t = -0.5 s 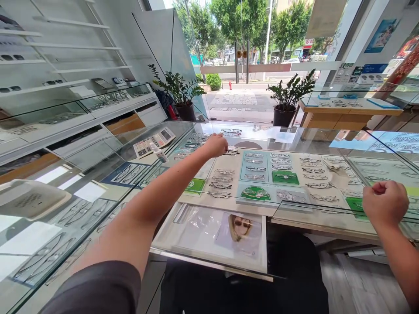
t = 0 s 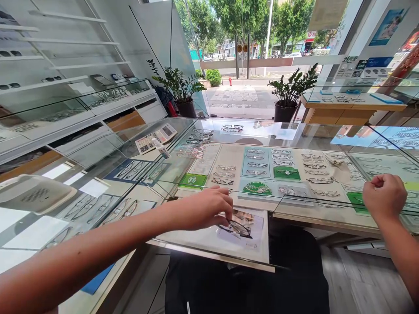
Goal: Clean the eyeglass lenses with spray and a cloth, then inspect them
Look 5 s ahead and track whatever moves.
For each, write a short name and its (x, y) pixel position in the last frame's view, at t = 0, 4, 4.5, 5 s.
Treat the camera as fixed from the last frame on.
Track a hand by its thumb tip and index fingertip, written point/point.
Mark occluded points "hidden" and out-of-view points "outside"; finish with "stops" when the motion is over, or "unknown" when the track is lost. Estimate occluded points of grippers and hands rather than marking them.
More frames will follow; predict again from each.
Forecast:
left hand: (230, 224)/(228, 227) (244, 148)/(230, 154) unknown

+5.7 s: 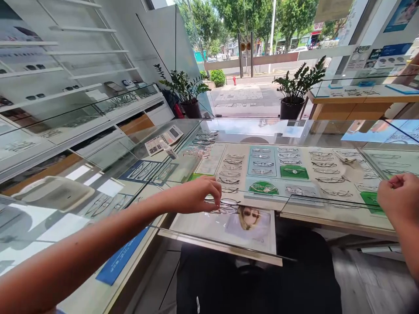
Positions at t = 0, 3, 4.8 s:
thin wire-rimmed eyeglasses: (224, 207) (240, 144) (226, 150)
left hand: (219, 207)/(217, 213) (240, 150)/(240, 150) (207, 215)/(205, 217)

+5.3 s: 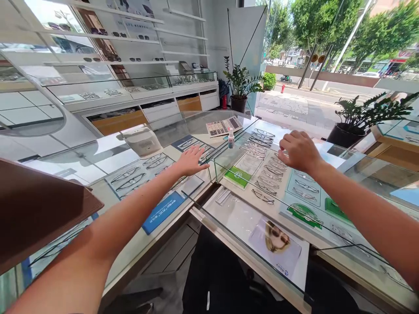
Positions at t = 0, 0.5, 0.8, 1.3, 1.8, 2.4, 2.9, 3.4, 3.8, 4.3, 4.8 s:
pale rose metal eyeglasses: (255, 152) (255, 152) (248, 148) (229, 198) (236, 173) stops
right hand: (280, 149)/(281, 151) (251, 151)/(252, 152) (252, 150)/(253, 153) (240, 201)/(240, 204) (241, 171)/(240, 174) (238, 173)/(239, 176) (245, 162)/(245, 168) (242, 165)/(245, 172) (240, 163)/(244, 172) (239, 165)/(241, 169) (226, 192)/(239, 199)

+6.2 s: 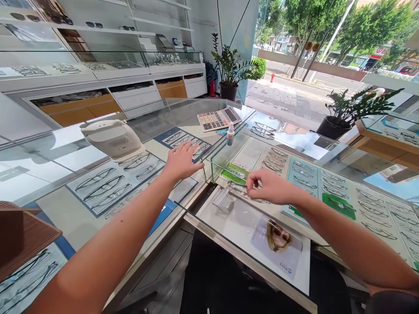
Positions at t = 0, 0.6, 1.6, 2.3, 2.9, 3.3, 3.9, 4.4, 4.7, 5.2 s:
bunch of light metal eyeglasses: (238, 188) (239, 172) (244, 158) stops
right hand: (251, 196)/(252, 195) (245, 175)/(244, 177) (247, 158)/(246, 161) (245, 152)/(248, 156) (245, 153)/(247, 158) (245, 154)/(247, 157) (237, 192)/(239, 196) (269, 157)/(274, 162) (264, 133)/(264, 132) (263, 138)/(263, 139)

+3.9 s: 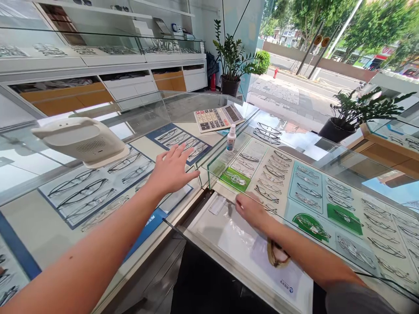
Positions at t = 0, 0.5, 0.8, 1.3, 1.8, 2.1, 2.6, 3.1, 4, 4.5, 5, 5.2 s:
bunch of black and teal eyeglasses: (267, 136) (267, 136) (266, 135) (266, 138) (255, 252) (242, 185) (250, 154) (251, 150) stops
right hand: (237, 202)/(239, 207) (280, 173)/(285, 180) (269, 136)/(269, 135) (269, 143)/(268, 144) (263, 257)/(263, 258) (252, 195)/(252, 197) (253, 155)/(251, 157) (255, 151)/(252, 155) (253, 149)/(251, 153) (249, 152)/(251, 156) stops

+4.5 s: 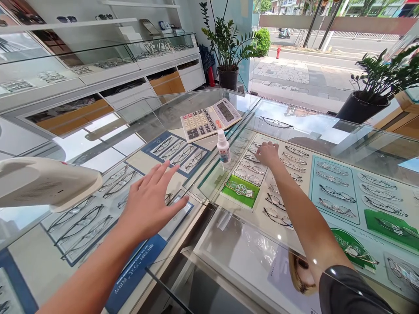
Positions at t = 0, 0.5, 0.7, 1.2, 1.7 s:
bunch of black and teal eyeglasses: (255, 151) (255, 152) (255, 152) (259, 159) (259, 159)
right hand: (256, 152)/(258, 155) (258, 156)/(257, 160) (257, 155)/(257, 159) (239, 235)/(241, 240) (283, 149)/(280, 150)

